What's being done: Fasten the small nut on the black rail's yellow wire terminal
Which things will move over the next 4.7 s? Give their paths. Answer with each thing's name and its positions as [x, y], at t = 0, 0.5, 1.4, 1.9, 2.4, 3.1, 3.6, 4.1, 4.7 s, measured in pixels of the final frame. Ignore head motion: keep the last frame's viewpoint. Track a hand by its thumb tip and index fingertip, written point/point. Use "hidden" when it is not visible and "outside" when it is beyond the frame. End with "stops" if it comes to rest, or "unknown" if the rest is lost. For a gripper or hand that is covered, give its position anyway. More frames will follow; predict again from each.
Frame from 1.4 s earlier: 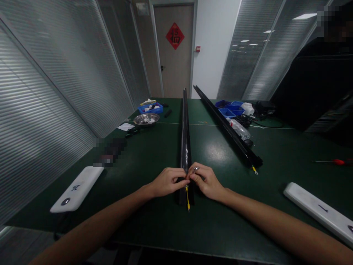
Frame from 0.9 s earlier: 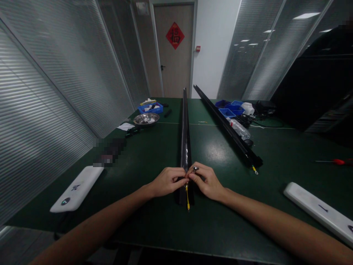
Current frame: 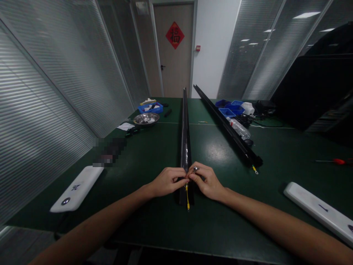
left hand: [138, 181]/[138, 185] [138, 181]/[137, 185] [138, 181]/[137, 185] [138, 181]/[138, 185] [138, 181]/[137, 185] [136, 178]/[137, 178] [133, 170]/[134, 175] [140, 183]/[141, 178] [145, 179]/[141, 177]

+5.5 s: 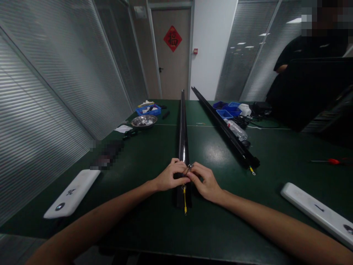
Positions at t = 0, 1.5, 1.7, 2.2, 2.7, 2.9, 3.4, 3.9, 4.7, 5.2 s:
right hand: [138, 173]/[135, 177] [137, 165]/[133, 170] [138, 164]/[134, 167] [137, 162]/[133, 162] [137, 161]/[132, 162] [137, 160]/[132, 162] [137, 159]/[132, 164] [135, 159]/[133, 167] [133, 162]/[133, 173] [132, 172]/[132, 176]

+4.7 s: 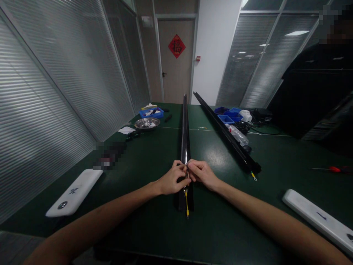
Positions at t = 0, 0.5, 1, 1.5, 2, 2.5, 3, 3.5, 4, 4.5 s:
small shiny metal nut fitting: [188, 169] [190, 169] [191, 169] [192, 170] [193, 172] stops
right hand: [138, 164]/[137, 175] [137, 173]/[137, 178] [138, 173]/[137, 179] [138, 174]/[138, 180] [140, 175]/[140, 182] [140, 176]/[141, 185] stops

